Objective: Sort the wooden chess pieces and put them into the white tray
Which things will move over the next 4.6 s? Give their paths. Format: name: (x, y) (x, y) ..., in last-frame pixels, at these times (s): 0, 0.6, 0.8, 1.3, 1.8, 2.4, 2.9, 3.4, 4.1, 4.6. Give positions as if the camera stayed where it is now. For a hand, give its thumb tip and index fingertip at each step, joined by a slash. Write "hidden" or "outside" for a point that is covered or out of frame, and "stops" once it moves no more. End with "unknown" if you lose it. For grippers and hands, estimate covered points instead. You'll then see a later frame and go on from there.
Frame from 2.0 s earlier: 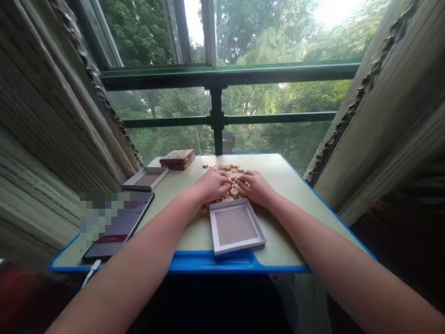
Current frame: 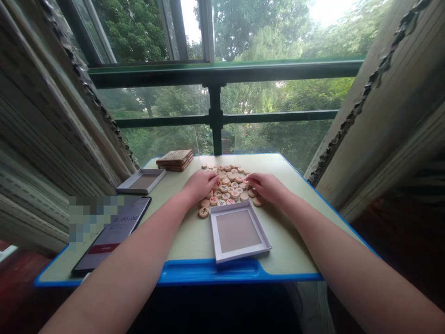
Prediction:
left hand: (218, 177)/(217, 183) (214, 182)/(220, 181) (210, 182)/(219, 177) (214, 192)/(216, 184) (219, 183)/(218, 187) (207, 182)/(212, 182) (211, 192)/(210, 191) (209, 186)/(208, 188) (200, 193)/(202, 194) (200, 201)/(198, 200)
right hand: (250, 180)/(245, 182) (252, 178)/(252, 182) (246, 183)/(243, 183) (247, 187)/(248, 189) (250, 180)/(249, 187) (236, 193)/(235, 191) (244, 186)/(241, 184) (243, 194)/(247, 196) (252, 196)/(249, 196) (260, 196)/(258, 193)

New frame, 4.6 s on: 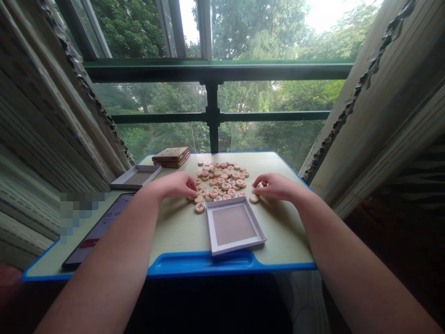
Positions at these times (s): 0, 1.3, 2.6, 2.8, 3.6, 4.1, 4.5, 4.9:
pile of round wooden chess pieces: (220, 181) (221, 181) (224, 180) (226, 181) (226, 182) (231, 182) (225, 183) (219, 184)
left hand: (196, 195)/(194, 195) (189, 197)/(192, 193) (200, 191)/(204, 193) (211, 184)/(211, 186) (212, 175)/(206, 185) (220, 182)/(224, 184) (216, 174)/(214, 183) (203, 178)/(207, 180)
right hand: (255, 191)/(254, 188) (259, 198)/(253, 195) (248, 186)/(244, 190) (253, 189)/(245, 192) (254, 177)/(250, 179) (248, 174)/(244, 177) (247, 174)/(242, 177) (226, 174)/(228, 175)

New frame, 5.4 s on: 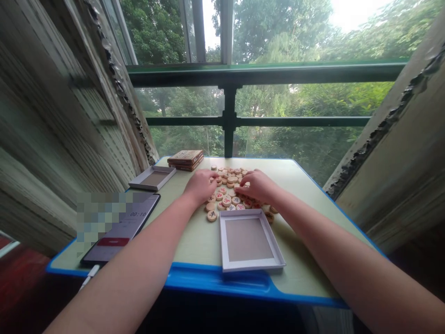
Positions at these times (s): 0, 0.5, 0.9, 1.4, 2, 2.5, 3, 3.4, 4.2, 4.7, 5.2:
left hand: (215, 182)/(219, 181) (213, 184)/(215, 185) (212, 190)/(210, 191) (215, 191)/(210, 187) (212, 197)/(211, 193) (210, 187)/(209, 190) (211, 199)/(198, 202) (209, 210)/(196, 208) (210, 204)/(199, 206) (217, 209)/(203, 206) (210, 203)/(206, 197)
right hand: (235, 189)/(240, 190) (241, 189)/(234, 187) (242, 191)/(240, 187) (242, 185)/(239, 188) (232, 194)/(229, 195) (234, 196)/(237, 194) (235, 187)/(242, 196) (232, 187)/(229, 185) (231, 188)/(230, 188) (230, 190)/(229, 191) (230, 192)/(226, 193)

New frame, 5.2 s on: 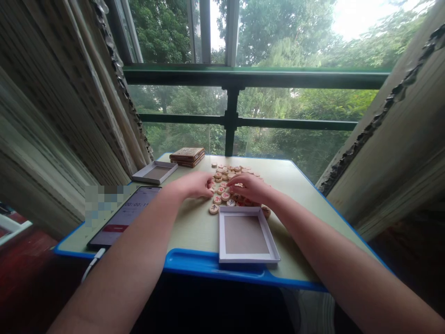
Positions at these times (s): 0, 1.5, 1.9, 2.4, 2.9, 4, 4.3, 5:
left hand: (210, 196)/(207, 190) (208, 198)/(211, 191) (211, 199)/(213, 192) (220, 178)/(222, 177) (211, 172)/(208, 179) (207, 174)/(204, 176) (206, 170)/(204, 175) (221, 176)/(224, 177)
right hand: (230, 186)/(226, 187) (238, 182)/(235, 181) (240, 181)/(238, 183) (240, 183)/(237, 183) (238, 181)/(238, 177) (238, 181)/(237, 181) (237, 181)/(237, 182) (232, 182)/(233, 179)

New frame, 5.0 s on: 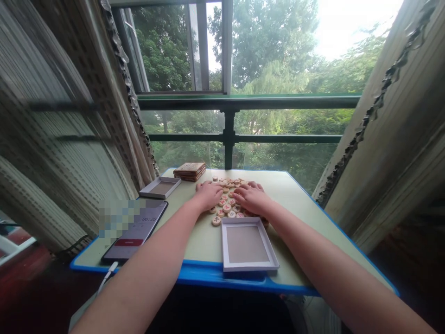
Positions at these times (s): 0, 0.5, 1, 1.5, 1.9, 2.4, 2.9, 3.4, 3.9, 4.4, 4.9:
pile of round wooden chess pieces: (229, 199) (230, 199) (230, 200) (236, 200) stops
right hand: (232, 194)/(233, 192) (231, 196)/(230, 192) (233, 192)/(236, 198) (250, 184)/(252, 191) (247, 188)/(247, 194) (251, 190)/(249, 193) (250, 191)/(248, 191) (255, 192)/(247, 192) (261, 192)/(259, 191) (254, 186)/(257, 185) (256, 186)/(255, 183)

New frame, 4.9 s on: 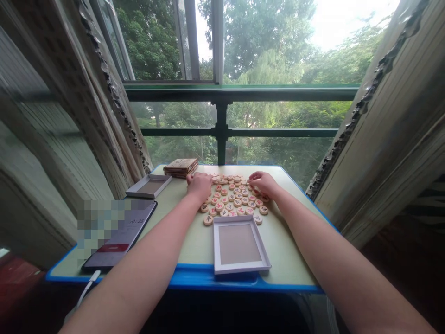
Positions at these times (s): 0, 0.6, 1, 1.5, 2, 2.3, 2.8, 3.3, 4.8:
right hand: (250, 182)/(249, 179) (251, 176)/(248, 175) (219, 181)/(216, 178) (212, 179)/(215, 180) (225, 177)/(223, 176) (219, 186)/(217, 181) (223, 186)/(220, 182) (228, 184)/(225, 180) (218, 179)/(220, 182)

